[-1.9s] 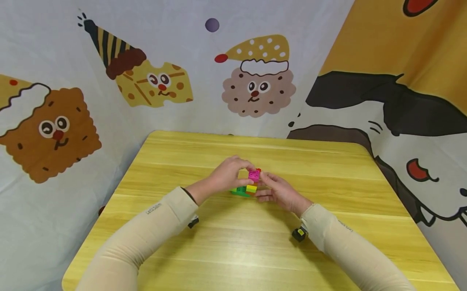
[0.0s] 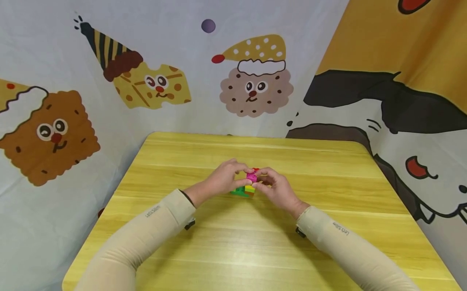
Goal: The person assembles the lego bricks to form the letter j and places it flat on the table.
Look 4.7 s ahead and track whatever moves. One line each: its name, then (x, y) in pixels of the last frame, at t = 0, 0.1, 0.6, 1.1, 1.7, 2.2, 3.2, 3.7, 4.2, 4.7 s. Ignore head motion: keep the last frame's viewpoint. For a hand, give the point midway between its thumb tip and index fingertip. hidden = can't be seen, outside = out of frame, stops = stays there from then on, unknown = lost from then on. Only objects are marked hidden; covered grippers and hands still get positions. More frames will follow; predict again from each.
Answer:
multicolored J-shaped lego assembly: (248, 186) (248, 185) (248, 185) (248, 185) (248, 184) (248, 184) (248, 179) (242, 188) (239, 190) (244, 183)
left hand: (254, 180) (254, 180) (253, 179) (253, 179) (251, 177) (251, 176) (240, 186) (236, 200) (234, 202) (238, 195)
right hand: (255, 182) (255, 181) (255, 180) (259, 177) (262, 170) (259, 168) (254, 161) (246, 170) (244, 173) (249, 165)

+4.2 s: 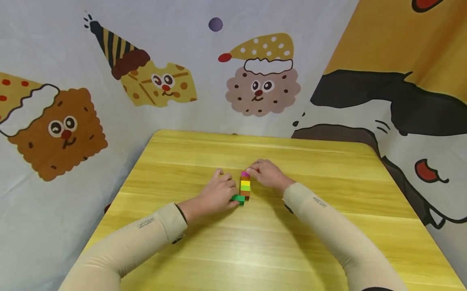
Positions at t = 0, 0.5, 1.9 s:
left hand: (238, 201) (242, 195) (216, 180)
right hand: (248, 173) (254, 165) (266, 168)

